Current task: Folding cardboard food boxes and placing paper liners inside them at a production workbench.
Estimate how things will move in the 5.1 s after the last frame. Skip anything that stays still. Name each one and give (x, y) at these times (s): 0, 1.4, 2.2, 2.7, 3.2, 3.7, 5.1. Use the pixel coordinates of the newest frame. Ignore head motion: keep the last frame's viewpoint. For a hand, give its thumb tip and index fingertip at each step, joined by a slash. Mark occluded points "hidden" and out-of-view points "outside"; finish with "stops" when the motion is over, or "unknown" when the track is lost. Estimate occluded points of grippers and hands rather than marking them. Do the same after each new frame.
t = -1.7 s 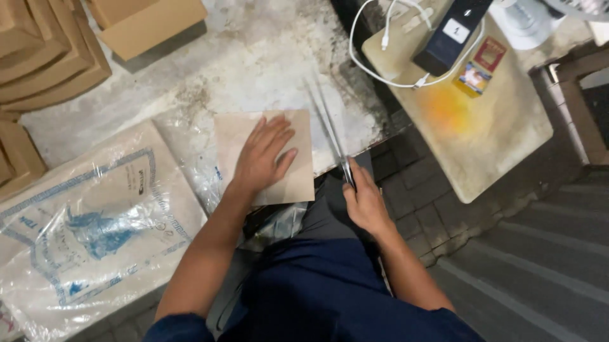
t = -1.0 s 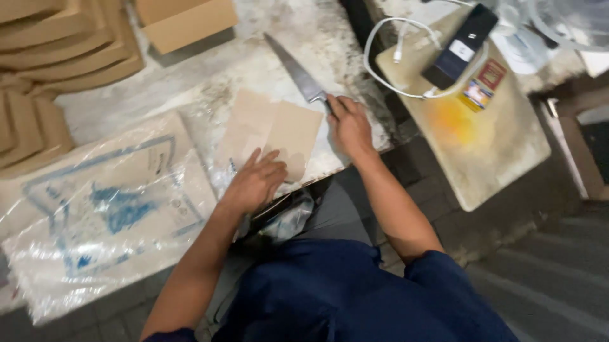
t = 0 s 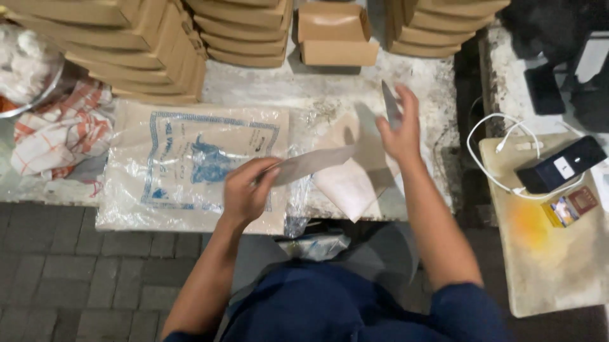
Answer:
brown cardboard food box: (336, 38) (343, 149) (347, 141) (345, 151) (344, 150) (345, 151) (341, 147)
rectangular paper liner: (312, 162) (324, 167) (343, 172) (341, 175) stops
left hand: (277, 171)/(282, 162) (310, 165)/(312, 149) (309, 167)/(305, 159) (316, 169)/(314, 154) (320, 179)/(317, 166) (304, 180)/(308, 166) (304, 185)/(306, 159)
right hand: (377, 119)/(398, 88) (361, 208)/(375, 188) (375, 177)/(392, 153) (370, 179)/(380, 166) (370, 177)/(377, 169) (372, 181)/(374, 160) (364, 196)/(367, 168)

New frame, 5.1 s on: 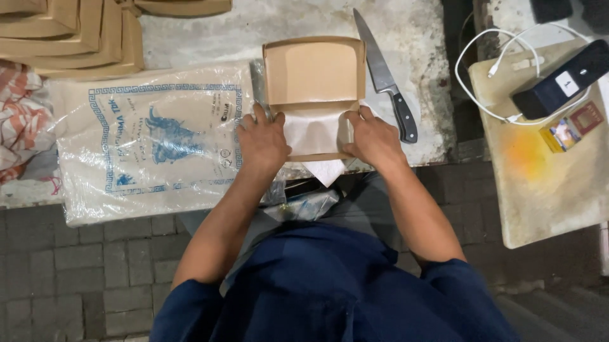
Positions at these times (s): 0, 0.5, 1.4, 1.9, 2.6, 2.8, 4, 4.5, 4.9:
brown cardboard food box: (314, 100) (315, 103) (334, 95) (357, 139) (344, 130) (341, 119) (357, 110) outside outside
rectangular paper liner: (314, 131) (314, 135) (336, 121) hidden hidden hidden hidden hidden hidden
left hand: (279, 149)/(277, 119) (274, 138)/(277, 119) (291, 85)/(273, 51) (316, 183)/(325, 136) (323, 177)/(315, 136) (324, 170)/(313, 132) (356, 178)/(341, 126) (382, 13)/outside outside
right hand: (346, 150)/(346, 119) (349, 152)/(353, 120) (367, 140)/(396, 106) (381, 131)/(398, 103) (363, 140)/(386, 122) (333, 170)/(342, 151) (378, 151)/(370, 115) (381, 192)/(379, 151) (387, 237)/(379, 226)

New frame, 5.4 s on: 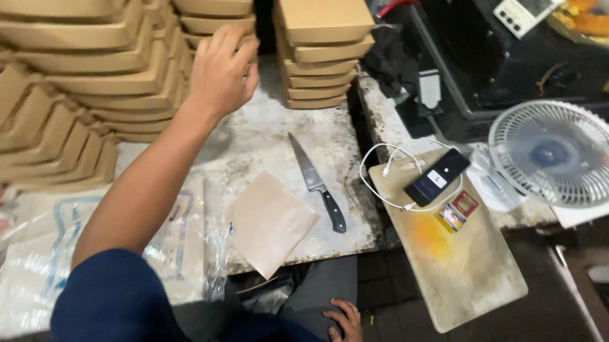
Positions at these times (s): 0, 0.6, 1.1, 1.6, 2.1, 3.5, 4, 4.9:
left hand: (250, 68)/(253, 46) (184, 273)/(177, 256) (259, 265)/(263, 253) (280, 275)/(281, 259) (249, 241)/(240, 245) (251, 226)/(237, 221) (261, 237)/(256, 216) (261, 249)/(253, 213)
right hand: (332, 319)/(323, 312) (331, 335)/(324, 317) (326, 321)/(326, 307) (305, 256)/(300, 249) (315, 239)/(326, 232) (309, 230)/(314, 226) (309, 230)/(314, 224) (297, 260)/(306, 229)

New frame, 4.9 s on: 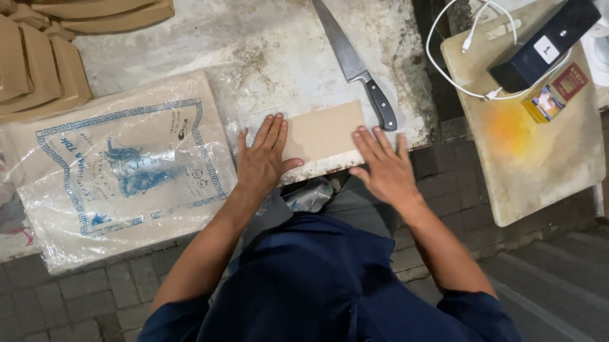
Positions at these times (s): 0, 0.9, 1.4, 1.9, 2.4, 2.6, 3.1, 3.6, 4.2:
black-handled chef's knife: (355, 67) (357, 66) (372, 189) (356, 197) (328, 177) (331, 173) (347, 173) (349, 172) (347, 157)
brown wrapping paper sheet: (320, 133) (313, 129) (301, 100) (326, 123) (320, 116) (320, 114) (321, 111) (321, 123) (324, 148)
left hand: (302, 161)/(285, 122) (295, 180)/(301, 150) (319, 146)/(315, 137) (308, 179)/(331, 153) (344, 145)/(347, 116) (344, 146)/(347, 116) (344, 146)/(347, 115) (344, 155)/(347, 122) (341, 133)/(342, 101)
right hand: (347, 171)/(352, 134) (376, 107)/(382, 85) (377, 225)/(379, 231) (357, 220)/(362, 229) (325, 194)/(327, 203) (326, 184)/(327, 194) (337, 194)/(338, 207) (340, 191)/(339, 205) (333, 182)/(333, 194)

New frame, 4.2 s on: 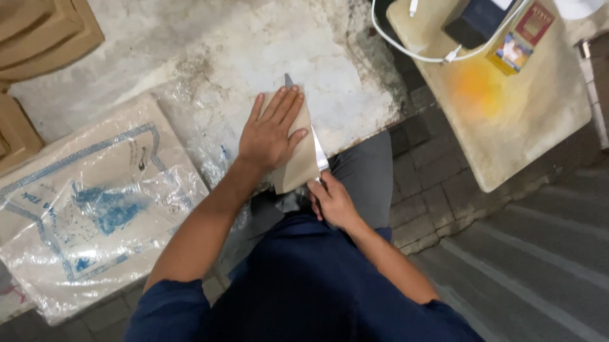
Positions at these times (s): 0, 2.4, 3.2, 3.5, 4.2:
black-handled chef's knife: (319, 152) (312, 80) stops
brown cardboard food box: hidden hidden (296, 153) (318, 158) (320, 116)
brown wrapping paper sheet: (293, 147) (182, 114) stops
right hand: (310, 181)/(312, 193) (324, 182)/(318, 176) (367, 155)/(336, 140) (375, 146)/(345, 125) (351, 150)/(355, 137)

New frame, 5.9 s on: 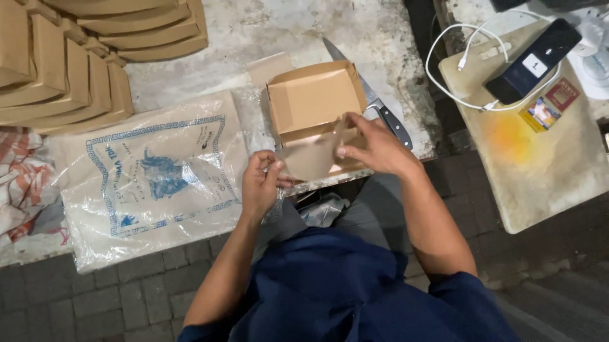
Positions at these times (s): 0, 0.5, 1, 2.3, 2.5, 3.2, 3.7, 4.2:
brown cardboard food box: (319, 116) (320, 119) (313, 122) (313, 122) (313, 122) (313, 133) stops
rectangular paper liner: (310, 157) (322, 173) (338, 199) (334, 156) (331, 159) (326, 162) stops
left hand: (278, 162)/(275, 158) (295, 174)/(298, 175) (307, 169)/(314, 169) (303, 171)/(309, 162) (307, 182)/(306, 175) (310, 186)/(301, 195) (311, 183)/(309, 175) (301, 178)/(301, 178)
right hand: (335, 153)/(345, 118) (345, 172)/(340, 121) (346, 178)/(315, 143) (362, 161)/(370, 121) (369, 153)/(372, 113) (352, 146)/(352, 126) (347, 149)/(351, 132) (360, 161)/(356, 145)

